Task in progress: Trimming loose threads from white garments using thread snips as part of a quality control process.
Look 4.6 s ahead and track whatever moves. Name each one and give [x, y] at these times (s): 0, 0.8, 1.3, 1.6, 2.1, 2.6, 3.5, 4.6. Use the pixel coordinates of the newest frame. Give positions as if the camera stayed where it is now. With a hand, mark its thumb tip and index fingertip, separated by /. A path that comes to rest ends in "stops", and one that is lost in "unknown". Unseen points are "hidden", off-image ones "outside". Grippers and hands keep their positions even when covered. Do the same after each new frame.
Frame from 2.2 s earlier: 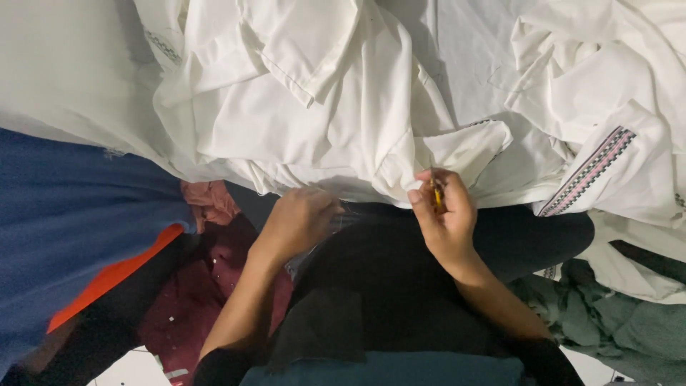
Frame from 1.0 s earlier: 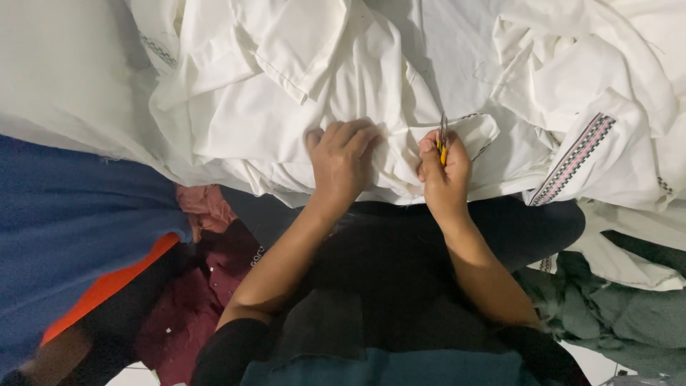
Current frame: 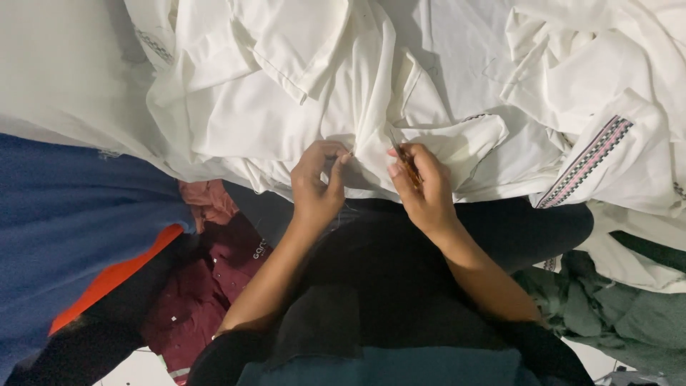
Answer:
yellow-handled thread snips: [407, 166] [371, 176] [376, 180] [426, 156] [393, 181] [381, 196] [435, 161] [572, 195]
white shirt with patterned trim: [316, 96] [315, 96] [314, 98] [313, 98] [315, 97] [315, 97] [314, 95] [331, 77]
left hand: [346, 153]/[347, 157] [347, 160]/[350, 166] [344, 168]/[345, 174] [356, 183]/[350, 181] [350, 167]/[352, 168] [346, 172]/[346, 177] [372, 176]/[370, 176] [350, 151]/[347, 144]
right hand: [390, 162]/[389, 156] [379, 174]/[366, 187] [385, 178]/[371, 187] [432, 162]/[410, 162] [403, 187]/[382, 186] [381, 187]/[368, 197] [414, 166]/[415, 148] [544, 175]/[546, 169]

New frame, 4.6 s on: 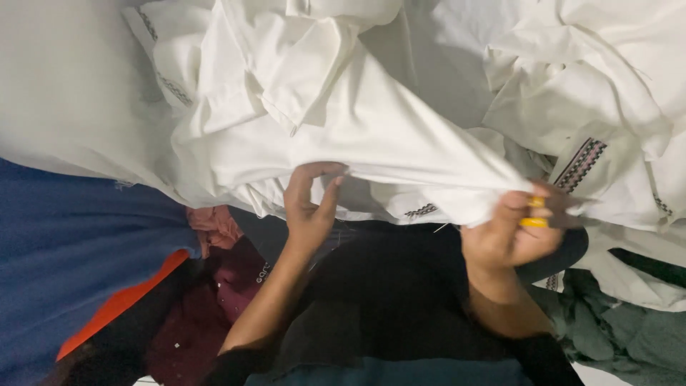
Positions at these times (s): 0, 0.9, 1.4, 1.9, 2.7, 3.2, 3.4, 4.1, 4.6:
yellow-handled thread snips: [542, 212] [423, 163] [536, 182] [549, 204] [458, 243] [515, 230] [487, 198] [402, 177] [405, 149]
white shirt with patterned trim: [322, 113] [326, 108] [321, 121] [343, 118] [352, 123] [338, 122] [331, 116] [319, 115] [319, 120]
left hand: [340, 177]/[338, 171] [274, 162]/[270, 164] [210, 160]/[224, 158] [306, 123]/[307, 119] [353, 155]/[339, 126] [257, 165]/[259, 159] [243, 169]/[245, 169] [274, 202]/[282, 179] [282, 199]/[286, 183]
right hand: [516, 195]/[518, 189] [411, 144]/[420, 148] [514, 168]/[522, 164] [530, 187]/[536, 185] [453, 235]/[442, 233] [498, 205]/[495, 207] [457, 173]/[473, 165] [391, 159]/[382, 157] [383, 139]/[384, 147]

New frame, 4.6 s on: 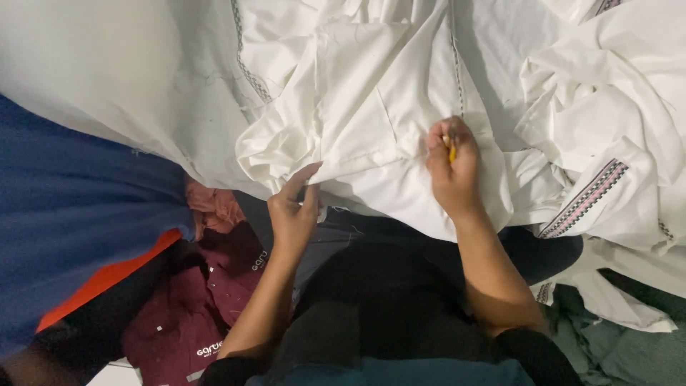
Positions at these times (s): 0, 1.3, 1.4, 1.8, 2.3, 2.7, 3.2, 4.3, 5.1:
yellow-handled thread snips: [451, 146] [507, 128] [489, 136] [487, 210] [512, 209] [598, 188] [493, 123] [460, 174] [406, 186]
white shirt with patterned trim: [362, 107] [379, 97] [377, 96] [377, 101] [388, 100] [390, 99] [401, 101] [396, 97] [393, 103]
left hand: [313, 183]/[319, 167] [341, 200]/[338, 190] [366, 178]/[368, 164] [461, 141]/[445, 114] [420, 218]/[407, 221] [350, 109]/[330, 90] [383, 138]/[373, 128] [329, 71]/[331, 73] [346, 148]/[345, 153]
right hand: [432, 133]/[428, 142] [487, 124]/[514, 109] [468, 130]/[496, 112] [464, 191]/[475, 192] [494, 188]/[501, 193] [578, 172]/[579, 172] [472, 107]/[494, 90] [445, 175]/[455, 157] [383, 172]/[383, 167]

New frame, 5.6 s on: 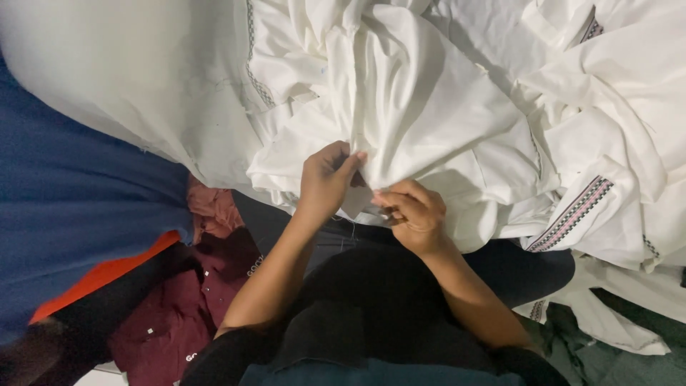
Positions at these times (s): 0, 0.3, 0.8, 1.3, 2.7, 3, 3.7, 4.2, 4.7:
yellow-handled thread snips: [397, 212] [447, 214] [400, 204] [405, 210] [390, 194] [414, 207] [447, 182] [458, 177] [396, 178]
left hand: [364, 154]/[363, 162] [348, 149]/[358, 155] [355, 157]/[358, 162] [344, 156]/[346, 163] [349, 190]/[352, 190] [354, 160]/[355, 162] [358, 171]/[330, 130] [365, 170]/[353, 166] [370, 184]/[351, 160]
right hand: [378, 194]/[376, 195] [424, 198]/[425, 206] [378, 186]/[385, 173] [384, 190]/[381, 199] [371, 182]/[376, 179] [392, 190]/[395, 199] [420, 165]/[439, 150] [431, 161]/[437, 158] [381, 162]/[381, 169]

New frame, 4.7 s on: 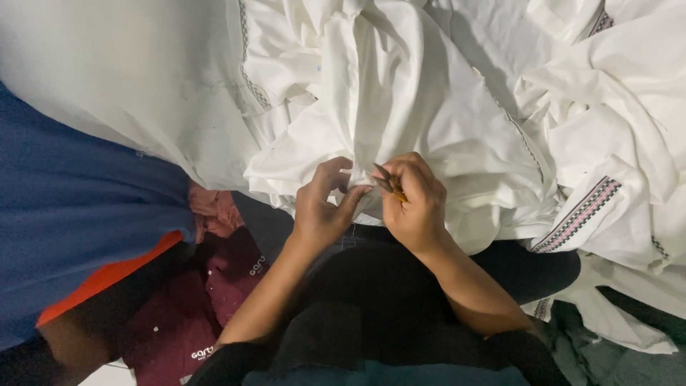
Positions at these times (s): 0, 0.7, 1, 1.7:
yellow-handled thread snips: [393, 187] [389, 187] [387, 196] [377, 187]
left hand: [368, 191]/[349, 167] [376, 211]/[359, 168] [371, 188]/[367, 165] [343, 170]/[350, 171]
right hand: [378, 170]/[378, 177] [375, 180]/[377, 189] [374, 193]/[373, 201] [389, 189]/[364, 193]

